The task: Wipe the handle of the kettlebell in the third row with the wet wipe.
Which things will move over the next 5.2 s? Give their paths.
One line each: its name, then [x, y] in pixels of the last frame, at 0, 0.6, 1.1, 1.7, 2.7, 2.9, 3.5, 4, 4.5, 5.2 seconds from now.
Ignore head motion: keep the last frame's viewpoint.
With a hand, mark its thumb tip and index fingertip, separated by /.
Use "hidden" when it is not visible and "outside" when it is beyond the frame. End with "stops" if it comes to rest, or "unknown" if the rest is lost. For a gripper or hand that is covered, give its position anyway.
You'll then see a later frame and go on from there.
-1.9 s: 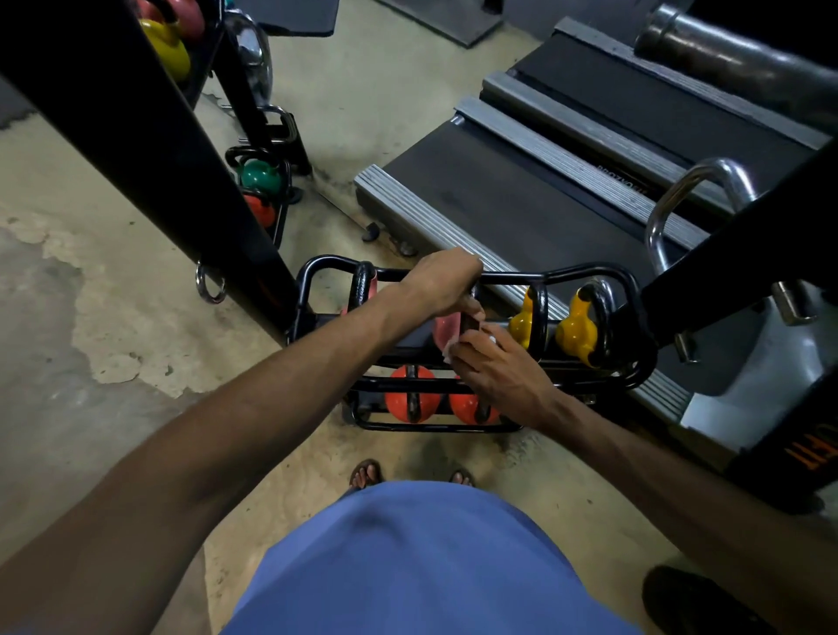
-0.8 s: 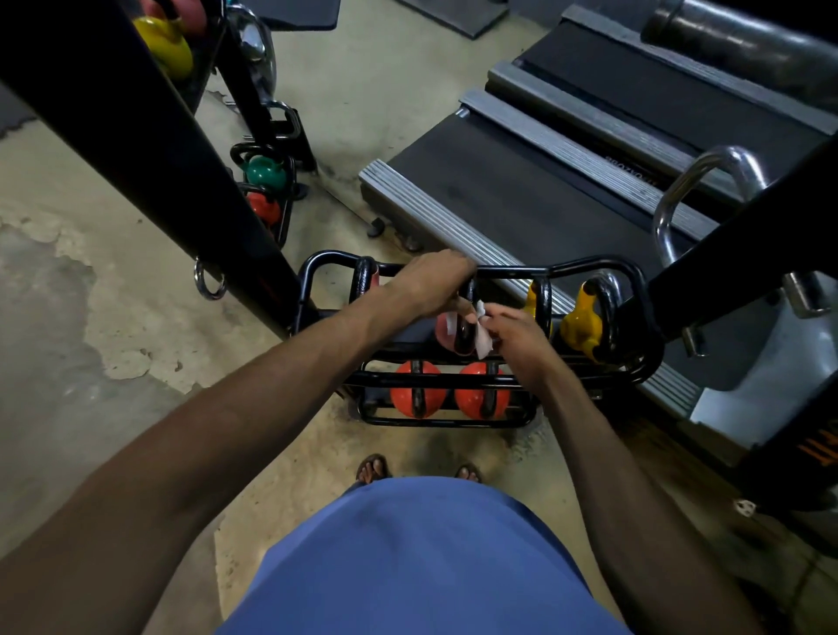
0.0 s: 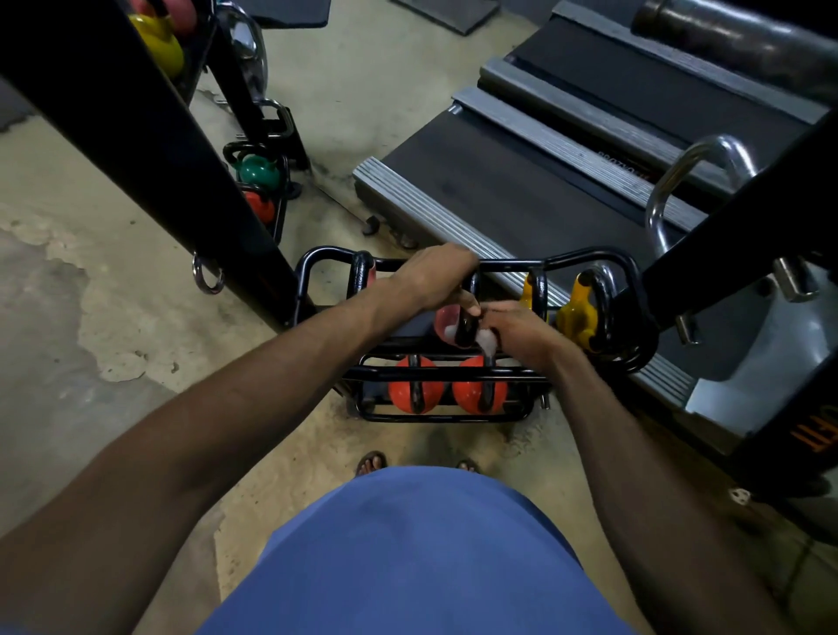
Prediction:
white wet wipe: [484, 339] [470, 339] [472, 320] [456, 321] [478, 313] [476, 301] [443, 296] [457, 274] [456, 260] [483, 267]
left hand: [480, 316]/[466, 277] [456, 304]/[445, 278] [476, 314]/[464, 271] [474, 297]/[463, 277] [450, 334]/[464, 300] [442, 345]/[454, 309] [447, 369]/[470, 328] [448, 361]/[466, 313] [450, 313]/[476, 279] [461, 324]/[481, 273]
right hand: [478, 327]/[462, 330] [476, 335]/[467, 324] [479, 320]/[479, 306] [466, 338]/[447, 326] [488, 305]/[479, 307] [478, 309]/[471, 310] [450, 292]/[437, 286] [459, 274]/[455, 282] [465, 243]/[466, 243] [482, 270]/[474, 269]

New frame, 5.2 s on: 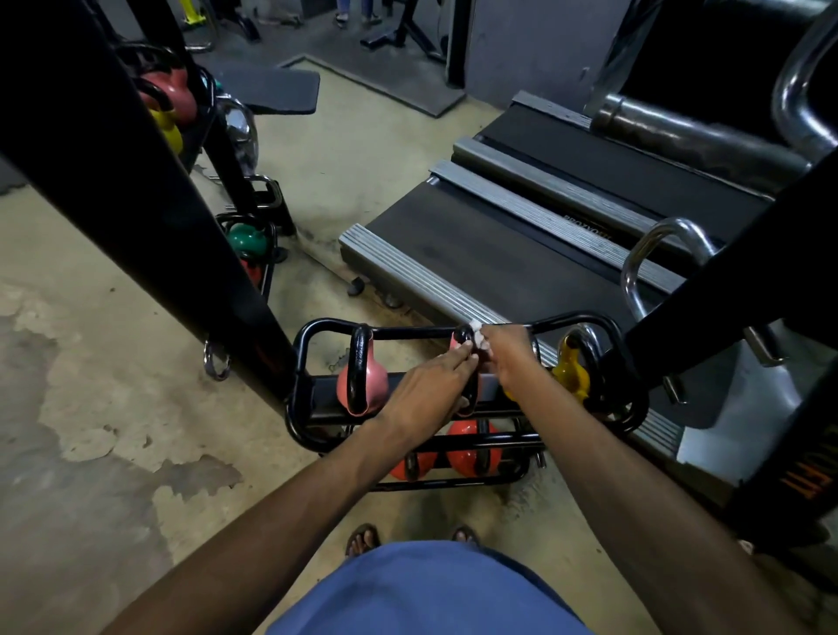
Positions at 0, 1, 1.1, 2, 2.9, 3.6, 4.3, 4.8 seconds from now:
white wet wipe: [478, 335] [473, 345] [474, 350] [475, 393] [528, 333] [531, 333] [532, 334] [520, 348]
left hand: [462, 394]/[479, 343] [458, 390]/[477, 342] [454, 390]/[475, 343] [456, 405]/[465, 352] [518, 403]/[541, 348] [536, 399]/[553, 350] [529, 403]/[542, 346] [539, 419]/[552, 368]
right hand: [477, 338]/[470, 338] [473, 340]/[467, 343] [477, 352]/[472, 357] [482, 396]/[482, 419] [542, 334]/[529, 336] [551, 343]/[539, 341] [539, 338]/[539, 348] [539, 341]/[524, 344]

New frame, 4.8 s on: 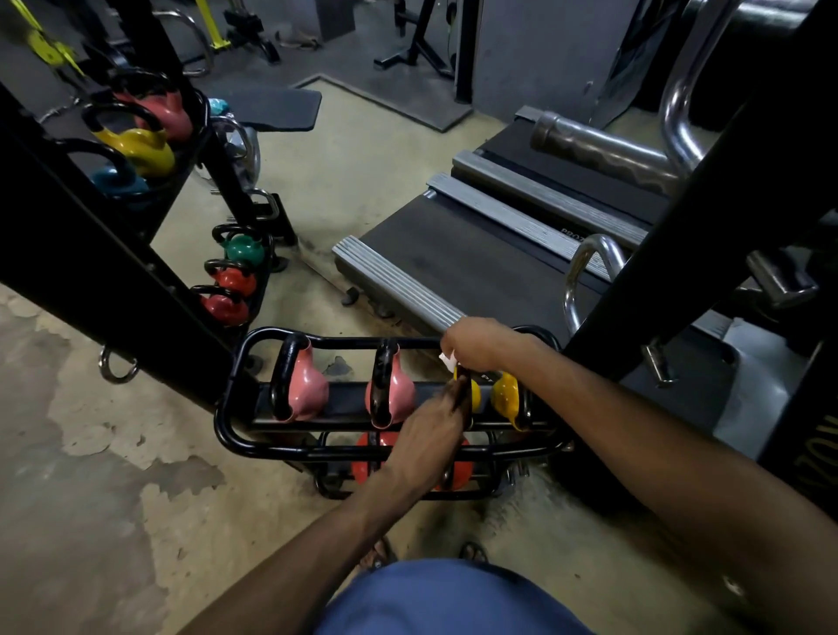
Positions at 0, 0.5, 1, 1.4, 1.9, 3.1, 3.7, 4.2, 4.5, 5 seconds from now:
white wet wipe: [449, 361] [447, 374] [463, 360] [453, 351] [459, 360] hidden [459, 412] [473, 408] [474, 403] [473, 387]
left hand: [457, 433]/[471, 382] [455, 436]/[467, 384] [444, 436]/[465, 385] [447, 448]/[465, 414] [452, 438]/[469, 393] [455, 369]/[460, 358] [463, 390]/[461, 353] [464, 395]/[464, 354] [463, 397]/[464, 356] [461, 398]/[460, 361]
right hand: [466, 355]/[455, 357] [465, 378]/[452, 378] [467, 360]/[459, 375] [469, 361]/[454, 356] [469, 372]/[465, 368] [453, 421]/[458, 419] [465, 423]/[461, 405] [482, 420]/[463, 406] [479, 410]/[467, 402] [478, 391]/[465, 380]

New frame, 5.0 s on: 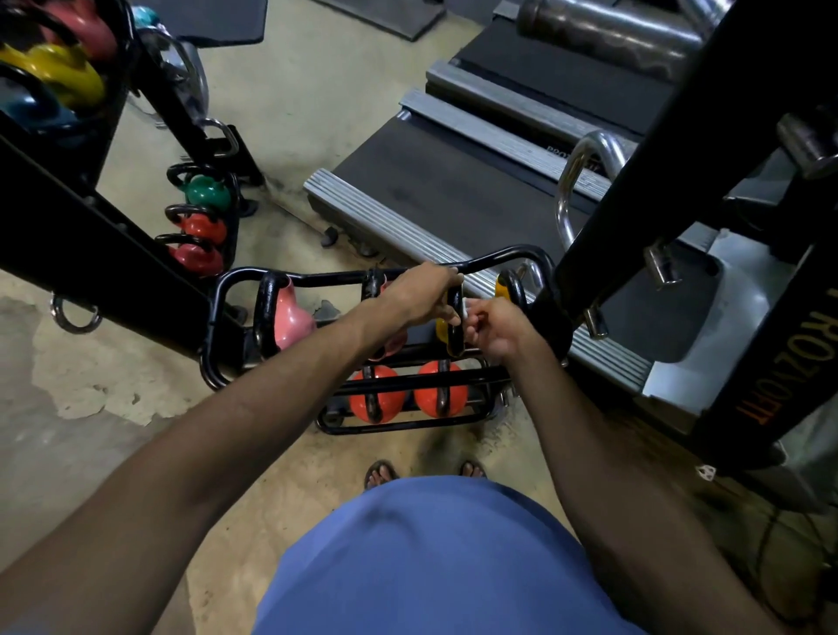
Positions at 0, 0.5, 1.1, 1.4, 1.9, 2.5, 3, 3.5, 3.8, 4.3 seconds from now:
white wet wipe: [466, 312] [469, 323] [450, 279] [443, 296] [444, 281] [470, 296] [500, 266] [499, 275] [499, 279] [498, 287]
left hand: [455, 324]/[451, 287] [458, 325]/[456, 284] [449, 377]/[468, 340] [444, 359]/[463, 319] [457, 363]/[463, 316] [459, 363]/[465, 314] [491, 361]/[489, 314] [521, 341]/[527, 305] [525, 349]/[522, 314] [524, 333]/[534, 294]
right hand: [472, 315]/[458, 306] [471, 327]/[462, 322] [475, 316]/[452, 306] [453, 290]/[444, 287] [464, 274]/[449, 279] [475, 296]/[470, 306] [518, 267]/[510, 262] [507, 265]/[501, 264] [495, 267]/[488, 269] [524, 271]/[508, 281]

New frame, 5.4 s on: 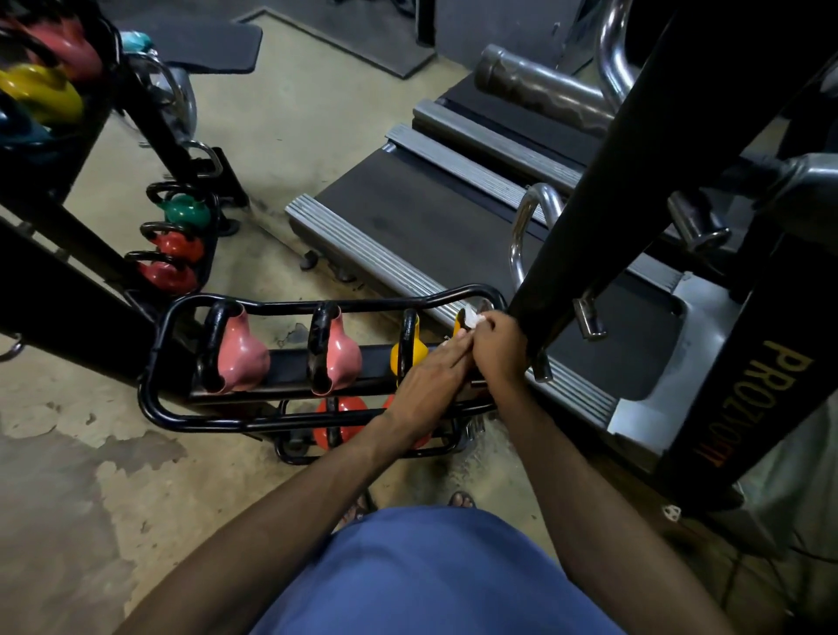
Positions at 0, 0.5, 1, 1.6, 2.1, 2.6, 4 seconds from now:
white wet wipe: [473, 318] [471, 317] [472, 320] [474, 320] [467, 347] hidden hidden
left hand: [474, 374]/[480, 340] [458, 316]/[477, 303] [465, 311]/[467, 305] [461, 310]/[465, 306] [470, 313]/[467, 306] [474, 316]/[471, 305] [485, 343]/[465, 309]
right hand: [482, 325]/[470, 323] [472, 318]/[466, 313] [468, 321]/[463, 336] [484, 333]/[470, 330] [472, 357]/[464, 348] [460, 384]/[456, 367] [474, 388]/[463, 382]

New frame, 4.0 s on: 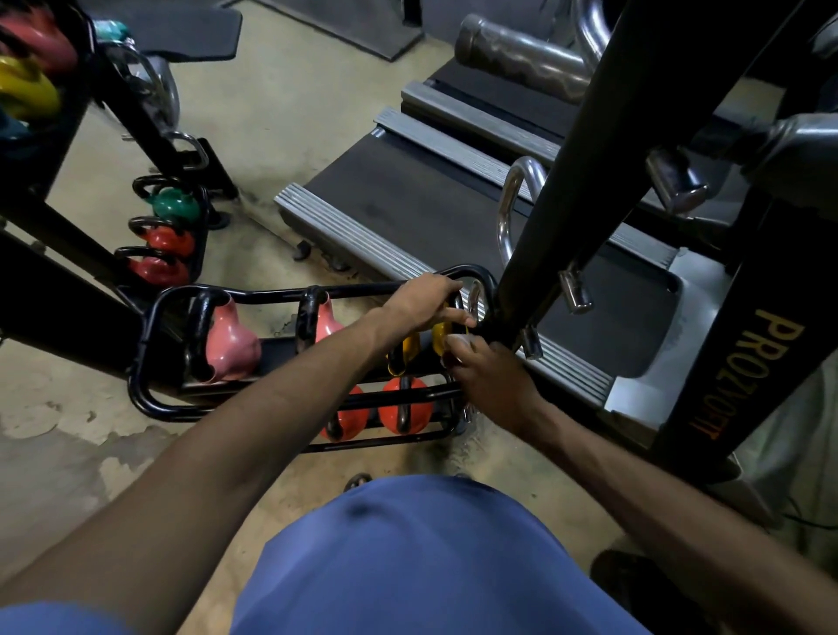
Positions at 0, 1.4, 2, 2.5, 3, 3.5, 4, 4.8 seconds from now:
white wet wipe: hidden [470, 356] [454, 366] [449, 374] [450, 357] [449, 323] hidden hidden
left hand: [474, 322]/[454, 290] [471, 323]/[456, 287] [475, 322]/[459, 283] [474, 321]/[456, 290] [474, 323]/[455, 294] [439, 385]/[458, 354] [456, 393]/[466, 350] [462, 386]/[464, 332]
right hand: [464, 368]/[454, 362] [467, 349]/[460, 358] [464, 367]/[468, 366] [464, 366]/[469, 347] [457, 352]/[460, 359] [461, 319]/[457, 321] [444, 307]/[446, 314] [446, 325]/[444, 323]

